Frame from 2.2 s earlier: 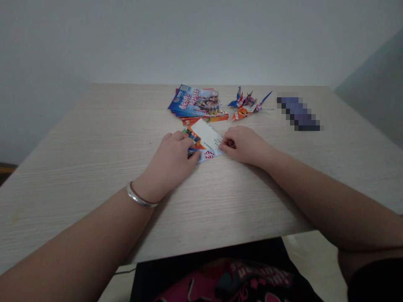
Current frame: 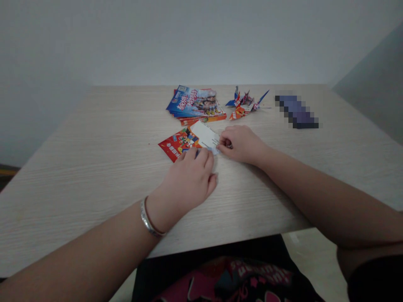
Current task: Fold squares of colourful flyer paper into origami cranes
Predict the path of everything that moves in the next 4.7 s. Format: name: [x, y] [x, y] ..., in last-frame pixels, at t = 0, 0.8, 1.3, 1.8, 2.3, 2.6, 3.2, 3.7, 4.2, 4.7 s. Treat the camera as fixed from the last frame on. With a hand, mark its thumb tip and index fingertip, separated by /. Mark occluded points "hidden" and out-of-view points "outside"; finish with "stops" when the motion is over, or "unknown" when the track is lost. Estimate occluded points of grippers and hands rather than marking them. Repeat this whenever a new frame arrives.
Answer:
partly folded colourful flyer square: [192, 140] [192, 140] [193, 139] [193, 139] [193, 139] [194, 139] [199, 141] [201, 143] [197, 137] [202, 135]
left hand: [215, 174]/[211, 160] [216, 172]/[219, 153] [216, 172]/[218, 155] [216, 171]/[219, 155] [215, 171]/[219, 154] [214, 171]/[218, 154] [200, 167]/[197, 172] [192, 160]/[185, 159] [202, 157]/[201, 157] [208, 152]/[202, 156]
right hand: [218, 147]/[222, 148] [221, 147]/[230, 147] [224, 147]/[233, 146] [237, 141]/[239, 140] [224, 149]/[226, 147] [225, 149]/[227, 147] [228, 149]/[231, 148] [227, 150]/[230, 149] [221, 153]/[216, 152] [219, 151]/[216, 152]

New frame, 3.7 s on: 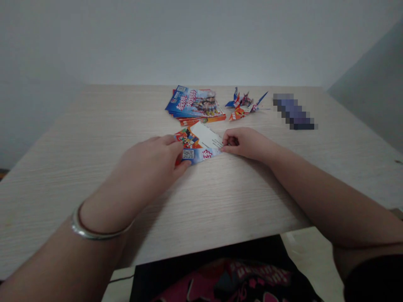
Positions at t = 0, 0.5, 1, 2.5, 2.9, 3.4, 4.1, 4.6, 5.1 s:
partly folded colourful flyer square: [195, 143] [191, 137] [196, 135] [198, 133] [203, 131] [201, 132] [204, 139] [202, 133] [207, 139]
left hand: [186, 160]/[179, 159] [196, 157]/[195, 157] [202, 152]/[196, 156] [192, 141]/[187, 149] [195, 140]/[192, 144] [198, 152]/[196, 156] [183, 149]/[186, 147] [202, 155]/[199, 157] [198, 156]/[195, 160]
right hand: [223, 151]/[226, 149] [216, 154]/[211, 153] [214, 151]/[210, 152] [237, 139]/[235, 138] [220, 140]/[221, 144] [214, 153]/[215, 157] [239, 154]/[244, 155] [219, 156]/[223, 155] [228, 147]/[237, 145]

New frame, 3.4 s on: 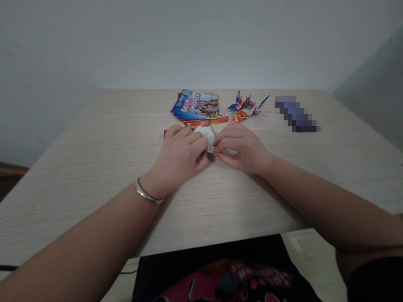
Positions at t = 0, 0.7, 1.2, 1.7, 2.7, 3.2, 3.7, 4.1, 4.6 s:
partly folded colourful flyer square: [206, 134] [209, 140] [207, 135] [211, 141] [210, 139] [213, 147] [212, 145] [218, 146] [222, 144]
left hand: [203, 151]/[201, 155] [190, 149]/[192, 147] [206, 154]/[204, 156] [203, 156]/[200, 159] [202, 152]/[201, 153] [209, 168]/[202, 152] [193, 158]/[204, 147] [205, 163]/[207, 157] [207, 167]/[211, 155]
right hand: [217, 152]/[218, 157] [240, 154]/[245, 155] [222, 155]/[226, 154] [230, 147]/[238, 146] [225, 163]/[226, 164] [236, 153]/[218, 148] [229, 155]/[225, 156] [226, 157]/[233, 158] [229, 140]/[239, 145]

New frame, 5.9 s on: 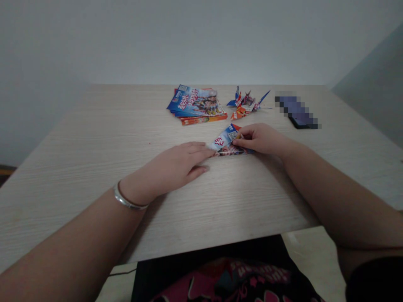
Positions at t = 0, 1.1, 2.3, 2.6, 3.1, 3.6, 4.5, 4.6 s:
left hand: [208, 169]/[215, 154] [215, 176]/[224, 153] [215, 175]/[218, 155] [215, 175]/[218, 156] [209, 170]/[210, 161] [212, 170]/[216, 150] [210, 170]/[214, 157] [209, 169]/[213, 158]
right hand: [231, 143]/[238, 149] [232, 138]/[234, 137] [220, 143]/[227, 144] [222, 142]/[227, 144] [220, 145]/[228, 146] [228, 152]/[230, 153] [222, 146]/[228, 148] [221, 147]/[227, 148]

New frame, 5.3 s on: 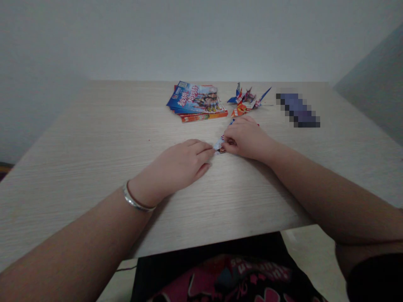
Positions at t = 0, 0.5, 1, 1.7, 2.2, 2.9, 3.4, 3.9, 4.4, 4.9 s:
partly folded colourful flyer square: [223, 143] [223, 142] [223, 142] [224, 142] [226, 140] [225, 140] [226, 140] [226, 139] [226, 128] [226, 126]
left hand: [211, 163]/[213, 154] [215, 168]/[219, 153] [211, 171]/[214, 156] [209, 161]/[215, 154] [211, 160]/[216, 153] [210, 162]/[217, 154] [209, 161]/[213, 158] [214, 168]/[222, 155] [220, 168]/[220, 151] [221, 167]/[223, 148]
right hand: [223, 144]/[228, 146] [223, 143]/[228, 146] [224, 144]/[229, 146] [224, 144]/[229, 145] [220, 148]/[229, 145] [220, 146]/[227, 144] [222, 145]/[228, 143] [221, 146]/[227, 144] [226, 133]/[227, 117] [229, 133]/[230, 120]

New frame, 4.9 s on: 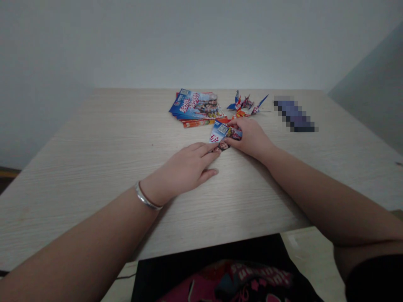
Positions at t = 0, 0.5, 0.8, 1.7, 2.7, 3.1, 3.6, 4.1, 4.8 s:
left hand: [218, 171]/[220, 154] [218, 172]/[218, 152] [218, 172]/[221, 153] [217, 171]/[219, 154] [218, 172]/[221, 154] [212, 170]/[212, 163] [209, 161]/[212, 158] [207, 163]/[212, 159] [209, 167]/[211, 158]
right hand: [225, 139]/[226, 127] [229, 134]/[228, 128] [230, 135]/[229, 135] [226, 146]/[237, 137] [229, 136]/[233, 136] [226, 143]/[230, 142] [225, 143]/[229, 143] [220, 151]/[217, 148] [222, 153]/[221, 140]

